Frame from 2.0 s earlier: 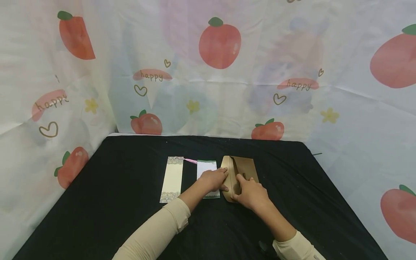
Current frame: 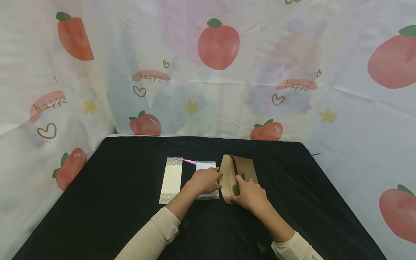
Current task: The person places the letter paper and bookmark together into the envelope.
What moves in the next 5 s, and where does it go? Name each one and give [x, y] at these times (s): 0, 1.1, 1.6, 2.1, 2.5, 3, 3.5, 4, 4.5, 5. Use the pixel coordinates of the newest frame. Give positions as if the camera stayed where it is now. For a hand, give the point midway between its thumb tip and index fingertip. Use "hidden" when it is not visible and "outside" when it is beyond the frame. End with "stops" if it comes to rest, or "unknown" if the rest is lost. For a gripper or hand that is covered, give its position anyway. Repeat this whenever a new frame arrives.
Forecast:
left hand: [229, 181] [211, 175] [207, 174] [211, 178] stops

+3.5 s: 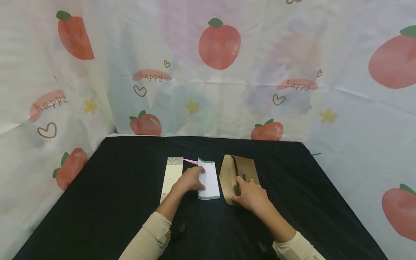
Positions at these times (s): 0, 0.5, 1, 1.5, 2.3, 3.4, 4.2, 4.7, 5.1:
left hand: [211, 180] [212, 181] [211, 180] [211, 178] [213, 175] [213, 172] [213, 170] stops

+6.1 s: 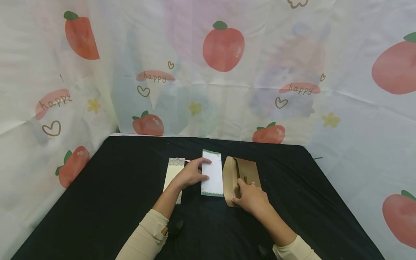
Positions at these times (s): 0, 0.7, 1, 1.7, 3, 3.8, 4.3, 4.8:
white letter paper with green borders: [212, 173] [213, 174] [213, 175] [215, 175] [220, 174] [223, 173] [225, 175] [227, 176]
left hand: [217, 170] [217, 170] [217, 171] [219, 171] [224, 170] [227, 169] [229, 170] [231, 171]

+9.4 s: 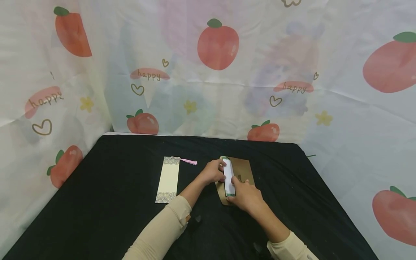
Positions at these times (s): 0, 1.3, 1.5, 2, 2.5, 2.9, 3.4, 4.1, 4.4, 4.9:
left hand: [233, 172] [237, 172] [237, 172] [233, 169] [228, 169] [224, 170] [211, 168] [186, 168] [176, 168] [168, 168]

